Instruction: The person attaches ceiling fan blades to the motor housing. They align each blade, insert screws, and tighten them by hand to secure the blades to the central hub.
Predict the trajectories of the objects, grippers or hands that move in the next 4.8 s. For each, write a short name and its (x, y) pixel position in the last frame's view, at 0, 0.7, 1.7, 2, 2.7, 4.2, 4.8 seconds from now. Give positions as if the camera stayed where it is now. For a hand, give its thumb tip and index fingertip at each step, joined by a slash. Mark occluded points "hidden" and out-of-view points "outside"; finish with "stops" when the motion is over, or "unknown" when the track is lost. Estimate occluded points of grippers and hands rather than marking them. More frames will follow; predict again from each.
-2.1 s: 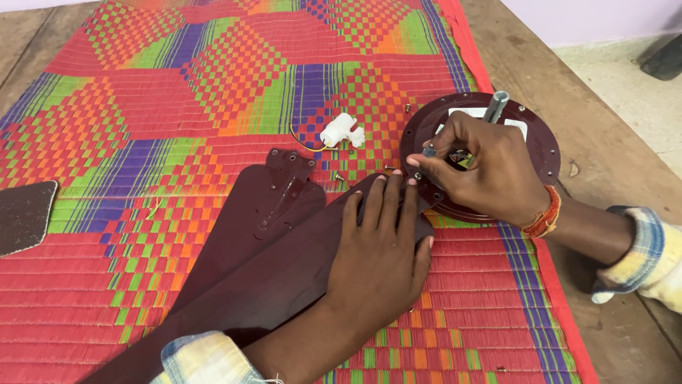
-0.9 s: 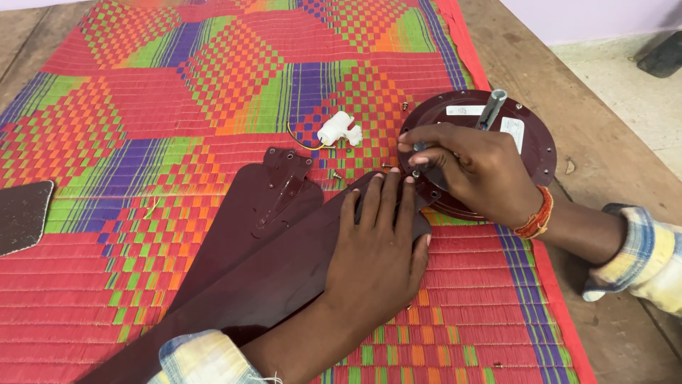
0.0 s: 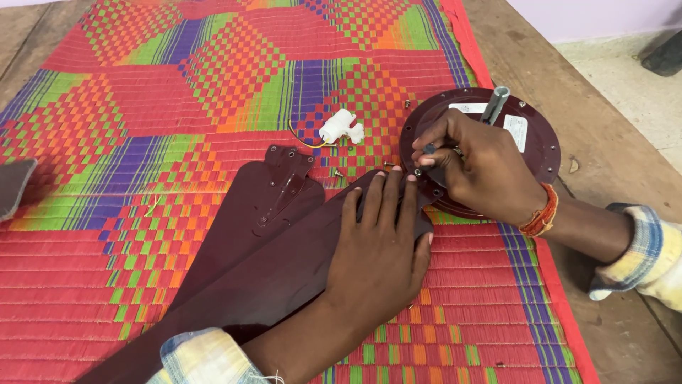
right hand: (447, 153)/(430, 144) (422, 157)/(443, 151) (411, 162)/(420, 135) (412, 159)/(418, 131) (415, 161)/(425, 141) (427, 147)/(411, 136) (444, 148)/(425, 144)

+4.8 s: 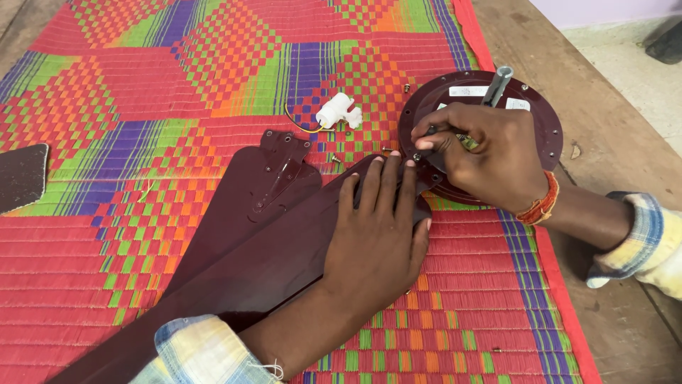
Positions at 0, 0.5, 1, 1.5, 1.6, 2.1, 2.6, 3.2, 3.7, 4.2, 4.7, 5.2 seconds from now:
small blue-handled screwdriver: (429, 133) (430, 133) (430, 133) (476, 113) (482, 126) (561, 138) (543, 156) (539, 156) (543, 153) (532, 160) (535, 164) (522, 170)
left hand: (426, 221)/(405, 164) (426, 221)/(405, 164) (427, 222)/(404, 164) (429, 221)/(407, 164) (431, 222)/(408, 164) (454, 232)/(432, 167) (462, 237)/(453, 174) (483, 220)/(487, 172) (535, 150)/(530, 132) (555, 173)/(533, 150) (552, 176)/(537, 154) (532, 180)/(524, 166)
right hand: (443, 132)/(424, 127) (441, 129)/(426, 126) (437, 133)/(424, 128) (473, 111)/(464, 92) (478, 132)/(473, 106) (558, 149)/(562, 113) (543, 165)/(527, 139) (541, 164)/(524, 134) (546, 165)/(536, 137) (533, 171)/(531, 158) (528, 176)/(529, 165) (514, 185)/(514, 169)

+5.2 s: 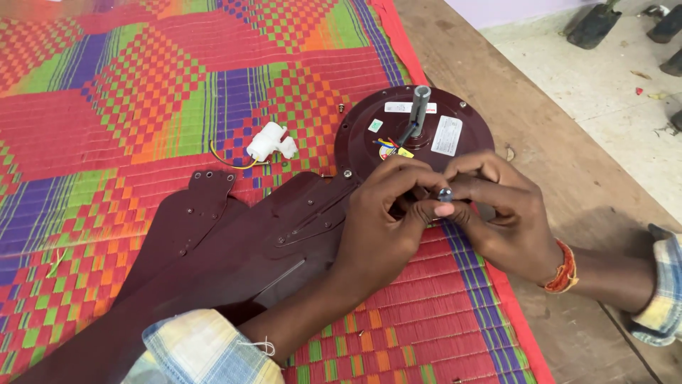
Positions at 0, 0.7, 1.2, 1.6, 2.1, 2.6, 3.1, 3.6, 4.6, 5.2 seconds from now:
left hand: (451, 205)/(443, 191) (448, 202)/(431, 192) (453, 211)/(430, 194) (446, 211)/(462, 192) (437, 211)/(464, 190) (429, 215)/(461, 185) (434, 216)/(468, 195) (431, 219)/(467, 184) (427, 222)/(465, 185) (426, 221)/(465, 179)

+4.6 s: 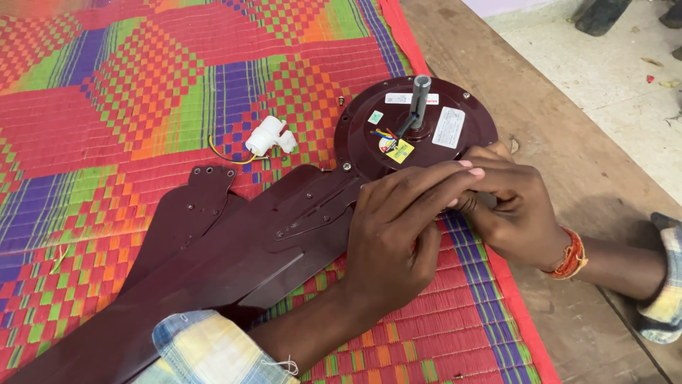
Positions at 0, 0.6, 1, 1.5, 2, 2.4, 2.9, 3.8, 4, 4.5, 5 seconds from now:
left hand: (429, 215)/(468, 176) (428, 215)/(468, 170) (435, 204)/(460, 170) (460, 188)/(454, 178) (453, 184)/(461, 185) (458, 186)/(452, 173) (454, 187)/(445, 179) (451, 186)/(463, 176) (458, 188)/(452, 170) (464, 187)/(449, 176) (453, 184)/(454, 181)

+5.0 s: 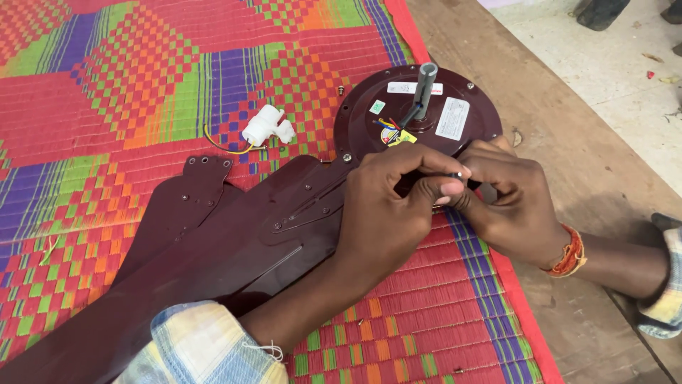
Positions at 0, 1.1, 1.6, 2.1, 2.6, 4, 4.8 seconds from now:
small blue-handled screwdriver: (454, 176) (448, 174) (446, 170) (454, 170) (447, 165) (449, 166) (451, 160)
left hand: (458, 174)/(459, 171) (471, 178)/(456, 165) (458, 173)/(457, 164) (443, 165)/(467, 162) (446, 161)/(465, 158) (448, 169)/(465, 159) (448, 161)/(467, 162)
right hand: (437, 193)/(445, 192) (440, 182)/(451, 185) (431, 187)/(451, 188) (430, 188)/(453, 183) (438, 185)/(436, 182) (433, 189)/(461, 187) (434, 193)/(452, 184)

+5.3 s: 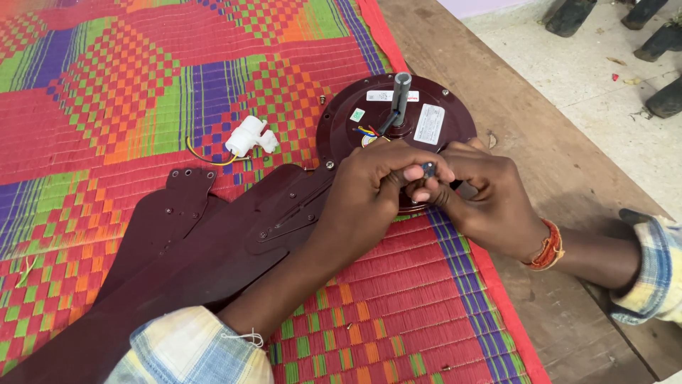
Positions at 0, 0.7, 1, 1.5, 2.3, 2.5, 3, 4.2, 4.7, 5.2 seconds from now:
small blue-handled screwdriver: (427, 171) (413, 179) (418, 173) (418, 170) (419, 175) (418, 175) (420, 171) (418, 172) (418, 176) (417, 177)
left hand: (421, 162)/(444, 173) (417, 174)/(446, 172) (414, 159)/(426, 153) (420, 174)/(419, 162) (410, 168)/(425, 170) (411, 165)/(423, 171) (424, 172)/(428, 163) (424, 178)/(422, 165) (414, 174)/(426, 169) (416, 174)/(428, 172)
right hand: (418, 189)/(412, 182) (413, 195)/(419, 189) (408, 199)/(422, 193) (409, 196)/(419, 186) (413, 199)/(407, 185) (411, 197)/(408, 182) (413, 195)/(417, 188) (412, 192)/(430, 191) (410, 194)/(434, 194) (408, 196)/(432, 197)

